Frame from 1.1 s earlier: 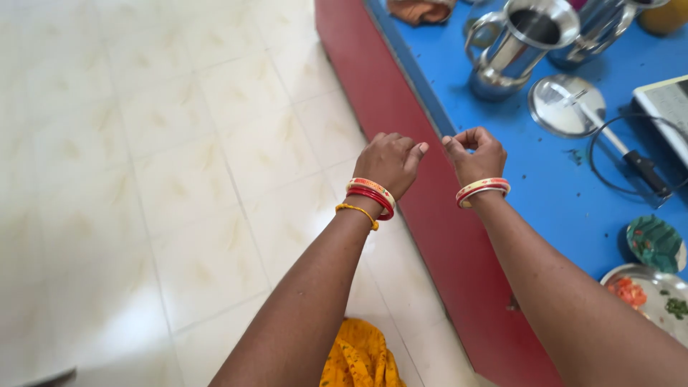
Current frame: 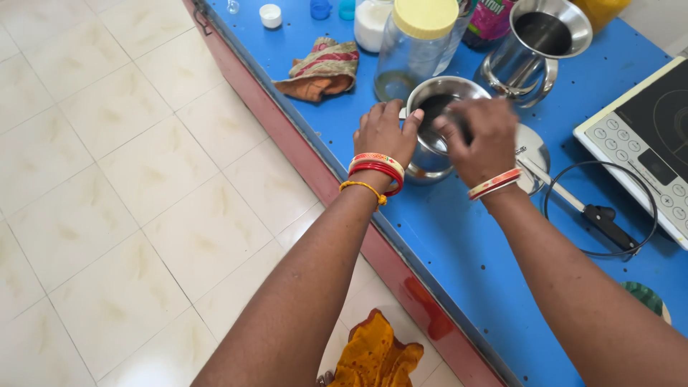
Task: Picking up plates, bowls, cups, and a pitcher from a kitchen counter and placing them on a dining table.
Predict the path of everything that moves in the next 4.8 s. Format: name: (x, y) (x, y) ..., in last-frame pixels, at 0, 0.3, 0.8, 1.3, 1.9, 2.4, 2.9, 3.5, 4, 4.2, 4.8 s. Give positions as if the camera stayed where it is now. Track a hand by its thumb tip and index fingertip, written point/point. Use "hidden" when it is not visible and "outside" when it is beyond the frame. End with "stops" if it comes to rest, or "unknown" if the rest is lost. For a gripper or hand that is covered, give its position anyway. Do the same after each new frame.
stainless steel pitcher: (436, 131) (442, 135) (435, 146) (448, 180) (530, 315) outside outside outside outside hidden hidden
left hand: (419, 113)/(400, 103) (416, 116)/(399, 114) (406, 114)/(396, 121) (423, 136)/(411, 138) (523, 269)/(497, 270) outside outside outside unknown
right hand: (437, 122)/(452, 109) (468, 124)/(470, 111) (466, 130)/(483, 113) (491, 156)/(508, 130) (590, 304)/(608, 279) outside outside outside unknown

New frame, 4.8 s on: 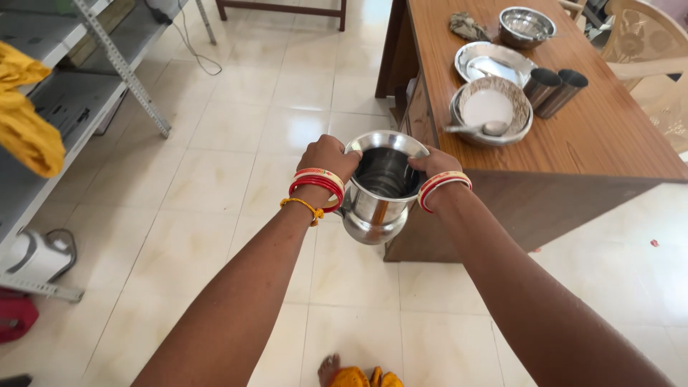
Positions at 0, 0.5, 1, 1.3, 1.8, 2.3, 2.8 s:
stainless steel pitcher: (381, 187) (429, 155) (389, 124) (405, 114) (441, 87) (465, 71) (483, 66)
left hand: (357, 155)/(345, 169) (418, 117)/(395, 127) (368, 89)/(356, 103) (391, 73)/(376, 86) (428, 51)/(417, 58) (453, 35)/(444, 46) (474, 34)/(467, 38)
right hand: (411, 156)/(409, 145) (469, 134)/(468, 126) (417, 94)/(415, 95) (438, 86)/(435, 80) (478, 64)/(476, 63) (498, 52)/(499, 52) (513, 44)/(518, 34)

